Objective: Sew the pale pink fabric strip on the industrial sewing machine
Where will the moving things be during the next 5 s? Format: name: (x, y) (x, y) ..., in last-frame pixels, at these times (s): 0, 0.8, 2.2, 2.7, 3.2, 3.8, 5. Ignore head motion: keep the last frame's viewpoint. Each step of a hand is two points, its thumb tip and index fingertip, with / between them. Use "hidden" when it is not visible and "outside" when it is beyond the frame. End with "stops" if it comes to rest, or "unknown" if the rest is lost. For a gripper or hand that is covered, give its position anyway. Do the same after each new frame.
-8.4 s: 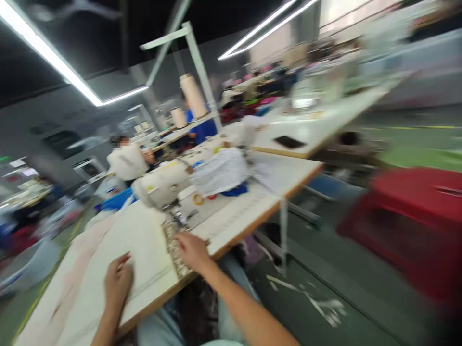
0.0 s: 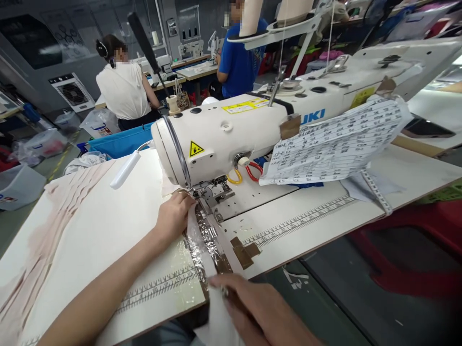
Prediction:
wooden-handled awl: hidden hidden hidden hidden (256, 283) (238, 256) (223, 231)
sheer pale pink fabric piece: (211, 279) (214, 255) (237, 276) (243, 279) (235, 280) (227, 270) (211, 256)
left hand: (193, 202)/(194, 203) (193, 201)/(194, 201) (195, 218)/(202, 206) (193, 218)/(202, 206) stops
right hand: (233, 282)/(211, 265) (216, 224)/(209, 215) unknown

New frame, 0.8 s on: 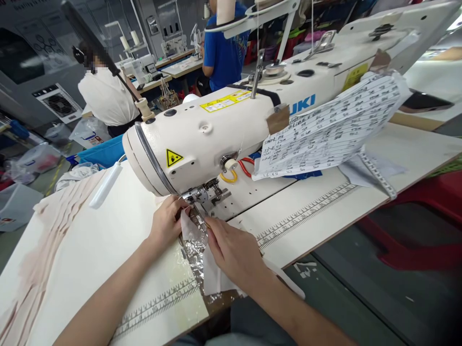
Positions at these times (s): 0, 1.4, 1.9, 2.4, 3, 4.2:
wooden-handled awl: hidden hidden hidden (259, 293) (237, 265) (219, 238)
sheer pale pink fabric piece: (213, 264) (239, 285) (246, 289) (237, 291) (227, 281) (210, 267)
left hand: (187, 207)/(188, 207) (190, 226)/(196, 212) (188, 226)/(196, 211) stops

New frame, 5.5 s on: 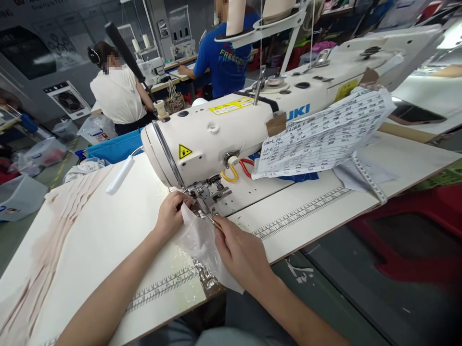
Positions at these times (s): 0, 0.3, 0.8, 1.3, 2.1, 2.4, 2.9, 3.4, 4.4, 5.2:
wooden-handled awl: (215, 223) (210, 219) (207, 216) (207, 217) (231, 265) (236, 267) (232, 260) (225, 249) (213, 236) (225, 238)
sheer pale pink fabric piece: (202, 242) (200, 240) (198, 238) (196, 237) (209, 258) (212, 262) (213, 261) (212, 259) (206, 248) (211, 243)
left hand: (190, 199)/(192, 204) (189, 198)/(193, 203) (190, 198)/(193, 203) (190, 199)/(191, 203) (188, 212)/(200, 210) (195, 221)/(202, 208) (195, 221)/(201, 206) (200, 230)/(202, 210) (196, 222)/(198, 204) (200, 227)/(202, 211)
right hand: (219, 229)/(212, 219) (215, 224)/(208, 216) (214, 223)/(207, 215) (213, 223)/(209, 216) (243, 272)/(230, 266) (249, 274)/(232, 266) (242, 266)/(227, 256) (238, 258)/(225, 249) (223, 244)/(212, 237) (231, 243)/(222, 237)

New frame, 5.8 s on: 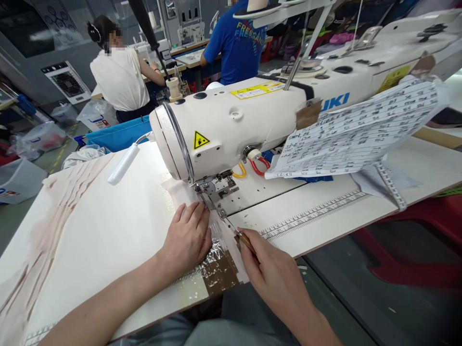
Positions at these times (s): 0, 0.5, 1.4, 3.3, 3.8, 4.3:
wooden-handled awl: (242, 236) (242, 237) (222, 244) hidden hidden hidden
sheer pale pink fabric piece: (216, 226) (214, 220) (177, 186) (170, 173) stops
left hand: (210, 228)/(210, 210) (210, 230)/(210, 211) (202, 216)/(202, 201) outside outside (46, 296)/(53, 297)
right hand: (247, 241)/(237, 234) (245, 241)/(236, 234) (216, 240)/(207, 230) unknown

